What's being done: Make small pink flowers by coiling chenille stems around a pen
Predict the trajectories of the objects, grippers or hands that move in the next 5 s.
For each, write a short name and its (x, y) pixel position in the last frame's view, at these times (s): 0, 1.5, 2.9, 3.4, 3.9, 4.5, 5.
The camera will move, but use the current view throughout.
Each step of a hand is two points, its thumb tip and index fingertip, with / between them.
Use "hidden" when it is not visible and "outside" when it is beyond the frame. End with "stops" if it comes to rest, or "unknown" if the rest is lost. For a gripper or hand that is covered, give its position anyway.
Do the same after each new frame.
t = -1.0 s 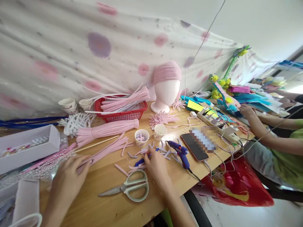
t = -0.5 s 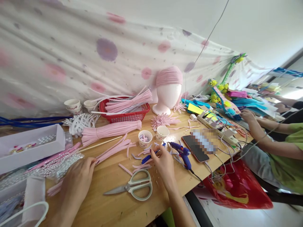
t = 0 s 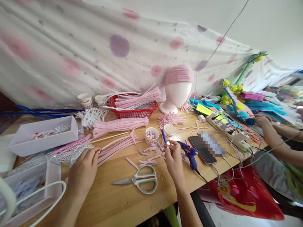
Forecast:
blue pen: hidden (110, 170) (107, 188) (114, 185) (130, 171) (123, 177) (128, 196)
long pink chenille stem: (104, 149) (92, 169) (98, 158) (104, 159) (115, 142) (123, 154) (115, 187)
left hand: (98, 153)/(101, 150) (100, 164)/(101, 175) (109, 169)/(110, 179) (113, 167)/(114, 172) (107, 166)/(113, 161) (113, 177)/(119, 173) (108, 184)/(117, 183)

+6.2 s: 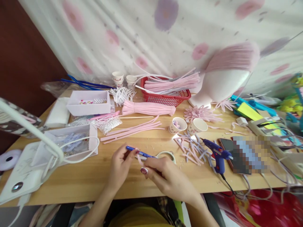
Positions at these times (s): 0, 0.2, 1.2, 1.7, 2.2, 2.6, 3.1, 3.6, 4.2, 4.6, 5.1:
blue pen: (144, 154) (151, 170) (144, 143) (150, 162) (137, 146) (143, 149) (150, 154) (146, 155) (144, 155) (139, 157) (152, 168)
long pink chenille stem: (140, 161) (144, 160) (138, 144) (145, 160) (136, 146) (138, 149) (143, 154) (143, 155) (142, 156) (139, 156) (147, 164)
left hand: (137, 149)/(136, 153) (137, 157)/(138, 160) (129, 146)/(130, 144) (133, 154)/(136, 153) (126, 149)/(128, 147) (130, 149)/(131, 149) (143, 157)/(141, 153) (145, 159)/(142, 155) (141, 158)/(144, 153) (137, 159)/(137, 157) (140, 157)/(138, 162)
right hand: (145, 168)/(146, 179) (153, 150)/(152, 160) (148, 149)/(146, 157) (157, 147)/(159, 157) (158, 155)/(155, 162) (151, 151)/(143, 154) (150, 151)/(146, 160) (145, 154)/(140, 173) (146, 153)/(149, 176) (143, 157)/(150, 174) (153, 153)/(157, 165)

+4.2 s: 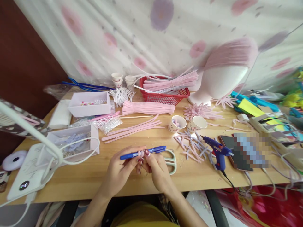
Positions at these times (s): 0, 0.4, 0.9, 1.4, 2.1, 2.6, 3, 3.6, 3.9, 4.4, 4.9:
blue pen: (143, 153) (139, 155) (151, 165) (147, 151) (147, 157) (150, 153) (153, 149) (151, 156) (155, 158) (194, 152) (173, 135)
long pink chenille stem: (142, 153) (139, 154) (146, 161) (143, 151) (145, 157) (151, 153) (151, 149) (144, 158) (144, 162) (139, 159) (144, 155)
left hand: (140, 155)/(144, 151) (137, 156)/(137, 155) (139, 154)/(138, 159) (139, 151)/(136, 152) (146, 161)/(146, 157) (145, 157)/(146, 158) (147, 156)/(144, 145) (148, 162)/(149, 158) (152, 163)/(154, 161) (144, 157)/(143, 159) (145, 143)/(146, 154)
right hand: (145, 150)/(149, 173) (143, 155)/(150, 171) (152, 150)/(156, 162) unknown

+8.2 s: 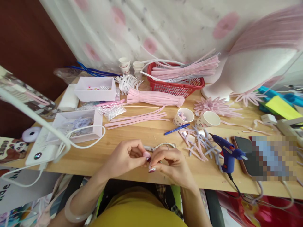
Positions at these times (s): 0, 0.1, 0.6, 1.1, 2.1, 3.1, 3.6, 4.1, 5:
long pink chenille stem: (147, 155) (147, 155) (148, 163) (150, 159) (151, 151) (150, 154) (151, 158) (147, 155) (145, 159)
left hand: (150, 159)/(146, 158) (150, 160)/(147, 157) (151, 166)/(144, 161) (154, 158)/(147, 158) (151, 151)/(148, 150) (150, 152)/(151, 150) (151, 155)/(155, 154) (147, 151)/(149, 152) (145, 154)/(147, 155)
right hand: (148, 169)/(149, 170) (152, 164)/(149, 165) (156, 167)/(151, 171) (156, 165)/(159, 166) (156, 159)/(161, 162) (154, 158)/(159, 158) (151, 160)/(154, 152) (148, 158)/(152, 154) (154, 157)/(148, 157)

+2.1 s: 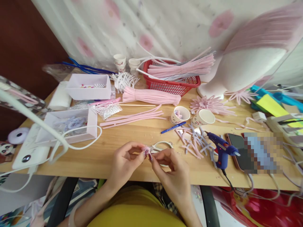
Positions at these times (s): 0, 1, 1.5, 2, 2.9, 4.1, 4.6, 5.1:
long pink chenille stem: (147, 151) (147, 153) (147, 158) (143, 154) (142, 158) (139, 161) (143, 150) (143, 152)
left hand: (147, 151)/(145, 149) (147, 151)/(148, 150) (147, 154)/(151, 153) (144, 151)/(145, 151) (142, 153)/(143, 155) (135, 157)/(136, 164) (140, 149)/(140, 156) (144, 157)/(141, 157)
right hand: (152, 158)/(157, 161) (151, 157)/(156, 157) (148, 159)/(150, 151) (145, 157)/(148, 154) (151, 156)/(145, 156) (150, 152)/(154, 161) (157, 141)/(151, 158) (145, 143)/(145, 163)

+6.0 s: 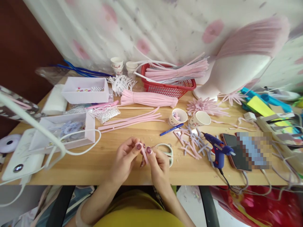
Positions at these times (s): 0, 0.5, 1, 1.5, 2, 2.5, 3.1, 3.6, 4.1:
long pink chenille stem: (143, 151) (144, 148) (147, 154) (151, 150) (154, 156) (147, 151) (149, 152) (146, 151) (147, 149)
left hand: (143, 145)/(139, 149) (143, 141)/(139, 145) (147, 150)/(144, 157) (146, 144)/(147, 151) (146, 153)/(154, 159) (147, 153)/(149, 152) (144, 157)/(153, 150) (142, 152)/(149, 149) (148, 152)/(146, 155)
right hand: (149, 149)/(145, 165) (156, 154)/(154, 140) (149, 159)/(145, 164) (157, 157)/(153, 162) (155, 157)/(159, 166) (154, 157)/(148, 153) (154, 158)/(145, 154) (152, 157)/(146, 155) (151, 152)/(147, 156)

